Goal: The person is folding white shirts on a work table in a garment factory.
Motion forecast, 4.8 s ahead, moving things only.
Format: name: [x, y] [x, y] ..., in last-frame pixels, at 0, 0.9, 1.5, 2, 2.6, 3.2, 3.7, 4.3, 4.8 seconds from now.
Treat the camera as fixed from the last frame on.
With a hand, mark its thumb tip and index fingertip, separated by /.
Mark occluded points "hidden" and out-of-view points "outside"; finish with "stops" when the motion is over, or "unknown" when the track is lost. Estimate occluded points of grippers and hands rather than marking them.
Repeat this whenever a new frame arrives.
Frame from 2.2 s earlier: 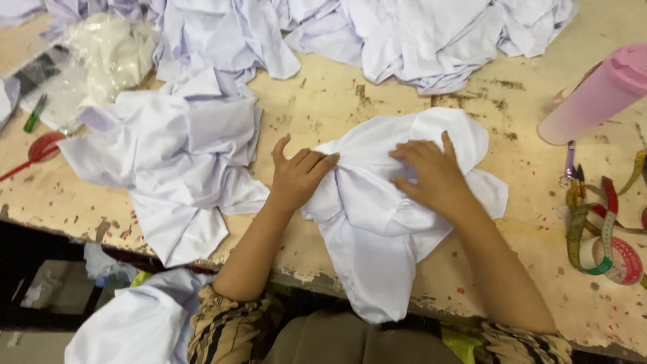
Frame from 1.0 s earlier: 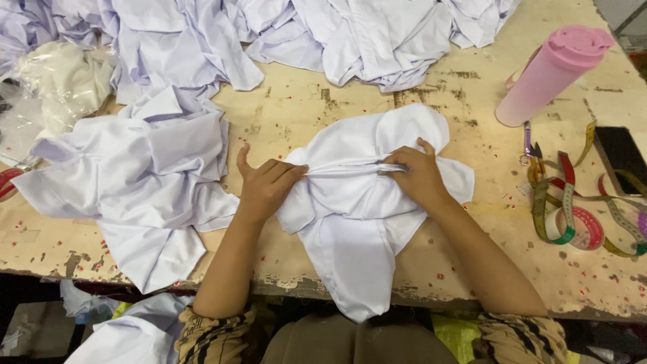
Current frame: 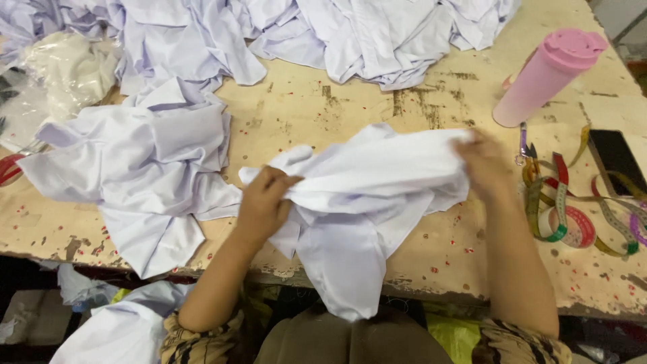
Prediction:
white shirt: [359, 197] [366, 193] [354, 197] [360, 199] [361, 200] [363, 197] [356, 202] [337, 159] [333, 197]
left hand: [286, 192]/[299, 178] [295, 149]/[308, 138] [305, 153]/[311, 139] [311, 160]/[318, 147] [302, 156]/[308, 143] [304, 157]/[310, 145] [303, 157]/[310, 145] [214, 87]/[222, 85] [305, 131]/[311, 125]
right hand: [454, 140]/[460, 138] [483, 112]/[506, 106] [401, 204]/[402, 169] [453, 112]/[457, 110] [428, 180]/[432, 169] [451, 164]/[452, 171] [401, 131]/[410, 126] [439, 96]/[446, 104] [385, 163]/[398, 131]

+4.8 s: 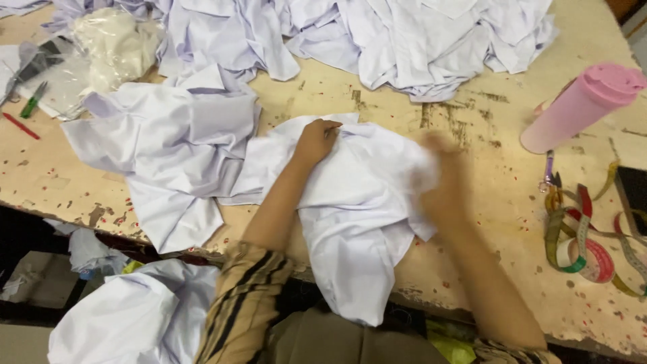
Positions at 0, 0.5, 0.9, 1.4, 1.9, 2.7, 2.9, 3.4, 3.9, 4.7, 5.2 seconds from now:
white shirt: [354, 197] [361, 193] [353, 180] [355, 184] [350, 179] [359, 189] [403, 161] [401, 163] [395, 157] [401, 157] [388, 165]
left hand: [336, 129]/[341, 123] [323, 124]/[324, 116] [333, 106]/[334, 98] [336, 118]/[336, 108] [315, 164]/[316, 152] [350, 123]/[350, 106] [314, 109]/[318, 99] [333, 186]/[316, 190] [323, 194]/[325, 188] [326, 190]/[324, 188] [317, 148]/[308, 124]
right hand: [418, 168]/[436, 139] [424, 179]/[458, 142] [289, 293]/[271, 265] [415, 150]/[437, 119] [298, 232]/[298, 238] [366, 182]/[365, 154] [405, 155]/[420, 135] [365, 177]/[359, 163] [347, 175]/[341, 172] [367, 175]/[358, 162] [360, 211]/[350, 193]

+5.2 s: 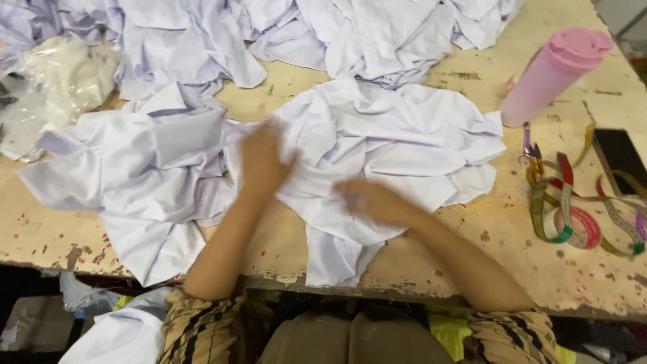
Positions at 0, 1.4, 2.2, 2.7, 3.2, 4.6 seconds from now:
white shirt: [369, 157] [370, 183] [355, 167] [371, 92] [362, 156] [341, 168]
left hand: [296, 149]/[283, 126] [314, 143]/[306, 120] [266, 132]/[246, 126] [232, 57]/[230, 52] [251, 190]/[241, 181] [302, 159]/[279, 145]
right hand: [347, 207]/[335, 190] [525, 168]/[561, 155] [453, 148]/[468, 181] [506, 49]/[511, 33] [517, 159]/[533, 141] [344, 152]/[353, 132]

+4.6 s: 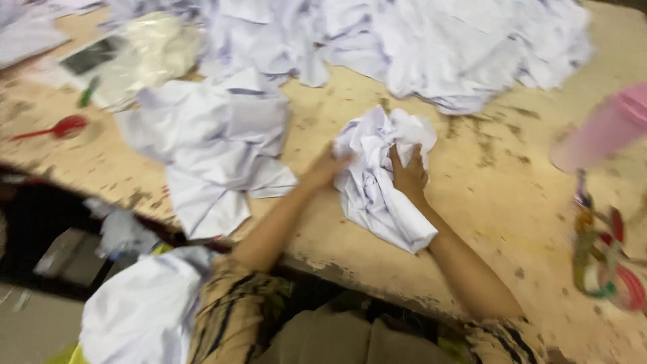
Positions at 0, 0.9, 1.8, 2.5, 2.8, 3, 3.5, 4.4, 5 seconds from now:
white shirt: [382, 177] [203, 139] [233, 117] stops
white shirt: hidden hidden [451, 38] [414, 186] [397, 184] [386, 161] [391, 166] [384, 237] [407, 219]
pile of white shirts: [455, 49] [455, 49] [455, 49] [455, 49] [455, 49] outside [457, 30] [461, 86] [461, 86]
left hand: [353, 157]/[332, 141] [183, 137]/[142, 122] [376, 169]/[371, 148] [403, 221]/[404, 207] [402, 239]/[412, 215] [409, 239]/[427, 206] [408, 231]/[424, 198] [399, 261]/[401, 230] [346, 181]/[333, 130]
right hand: [390, 161]/[402, 145] [219, 138]/[210, 115] [413, 133]/[411, 133] [439, 200]/[434, 192] [449, 121]/[467, 90] [424, 104]/[439, 60] [428, 126]/[421, 115] [447, 256]/[426, 244] [539, 141]/[561, 115]

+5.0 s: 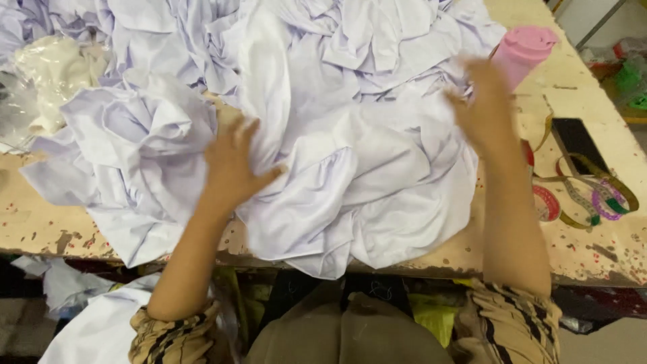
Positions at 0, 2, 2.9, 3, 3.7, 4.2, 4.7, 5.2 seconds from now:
white shirt: [349, 192] [375, 181] [329, 161] [324, 150] [387, 128] [355, 206] [361, 255] [349, 206]
pile of white shirts: [364, 51] [364, 51] [369, 43] [364, 30] [361, 47] stops
left hand: [282, 169]/[255, 121] [378, 147]/[373, 124] [295, 145]/[289, 132] [293, 138]/[287, 126] [270, 104]/[260, 74] [293, 200]/[295, 172] [272, 231]/[279, 215] [258, 174]/[254, 174]

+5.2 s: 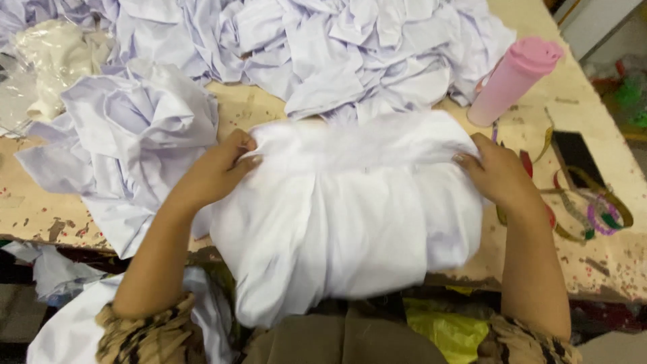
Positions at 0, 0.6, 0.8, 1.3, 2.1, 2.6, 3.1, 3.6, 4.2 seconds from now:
white shirt: [147, 121] [147, 121] [147, 121] [147, 121] [147, 121] [147, 121] [153, 84] [139, 104] [128, 99]
white shirt: [349, 207] [362, 216] [361, 191] [351, 212] [352, 201] [348, 229] [348, 226] [350, 227] [350, 214]
white shirt: [116, 197] [116, 197] [116, 197] [116, 197] [116, 197] [116, 197] [106, 152] [98, 155] [103, 162]
left hand: [257, 171]/[253, 171] [272, 150]/[260, 142] [263, 114]/[248, 109] [276, 152]/[268, 141] [247, 138]/[251, 119] [230, 158]/[235, 147] [231, 120]/[235, 113] [180, 101]/[162, 69] [237, 148]/[251, 152]
right hand: [453, 168]/[459, 151] [470, 160]/[477, 138] [465, 120]/[493, 99] [429, 156]/[439, 145] [458, 146]/[457, 138] [454, 177]/[442, 177] [443, 176]/[440, 165] [440, 166]/[438, 155] [450, 128]/[444, 127]

